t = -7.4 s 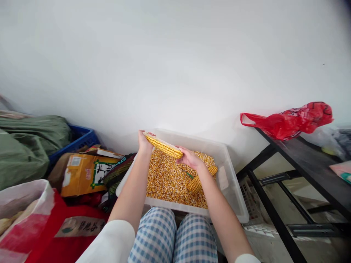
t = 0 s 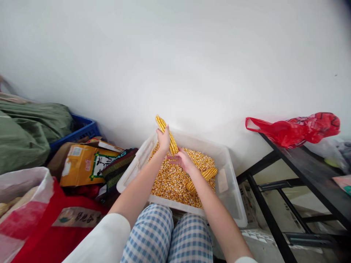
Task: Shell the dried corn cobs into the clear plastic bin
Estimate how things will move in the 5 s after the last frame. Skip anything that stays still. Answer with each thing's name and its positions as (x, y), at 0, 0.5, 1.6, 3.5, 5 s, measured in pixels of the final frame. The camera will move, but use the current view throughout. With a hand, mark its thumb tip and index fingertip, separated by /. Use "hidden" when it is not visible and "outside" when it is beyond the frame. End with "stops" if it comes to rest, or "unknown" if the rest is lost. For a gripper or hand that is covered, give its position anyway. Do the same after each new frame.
left hand: (167, 125)/(163, 129) (166, 126)/(162, 131) (169, 128)/(163, 131) (161, 127)/(169, 131) (164, 126)/(171, 131)
right hand: (176, 155)/(173, 147) (175, 155)/(172, 147) (178, 154)/(177, 148) (179, 147)/(176, 142) (175, 151)/(171, 145)

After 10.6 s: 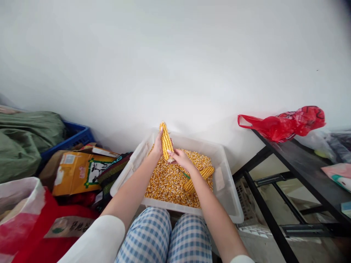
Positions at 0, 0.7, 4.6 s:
yellow dried corn cob: (167, 143) (165, 143) (176, 153)
left hand: (162, 130)/(170, 134) (162, 129)/(166, 134) (174, 136)/(177, 141)
right hand: (169, 152)/(166, 150) (169, 152)/(167, 149) (179, 146)/(175, 150)

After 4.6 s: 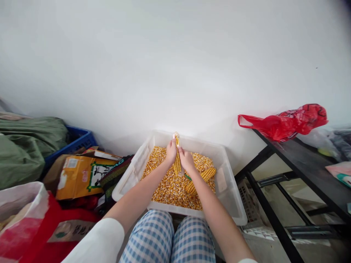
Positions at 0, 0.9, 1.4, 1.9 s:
left hand: (174, 138)/(178, 142) (173, 138)/(179, 144) (178, 140)/(181, 147) (181, 141)/(182, 148)
right hand: (179, 148)/(176, 151) (182, 147)/(177, 153) (182, 147)/(177, 152) (189, 146)/(181, 154)

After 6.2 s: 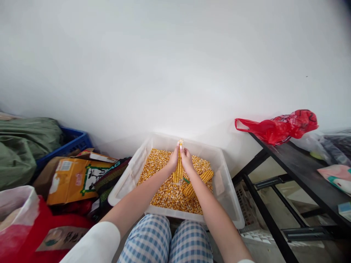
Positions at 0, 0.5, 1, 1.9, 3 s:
yellow dried corn cob: (179, 162) (177, 162) (174, 161) (176, 164) (172, 158)
right hand: (182, 148)/(179, 149) (185, 147)/(183, 146) (176, 152)/(171, 154) stops

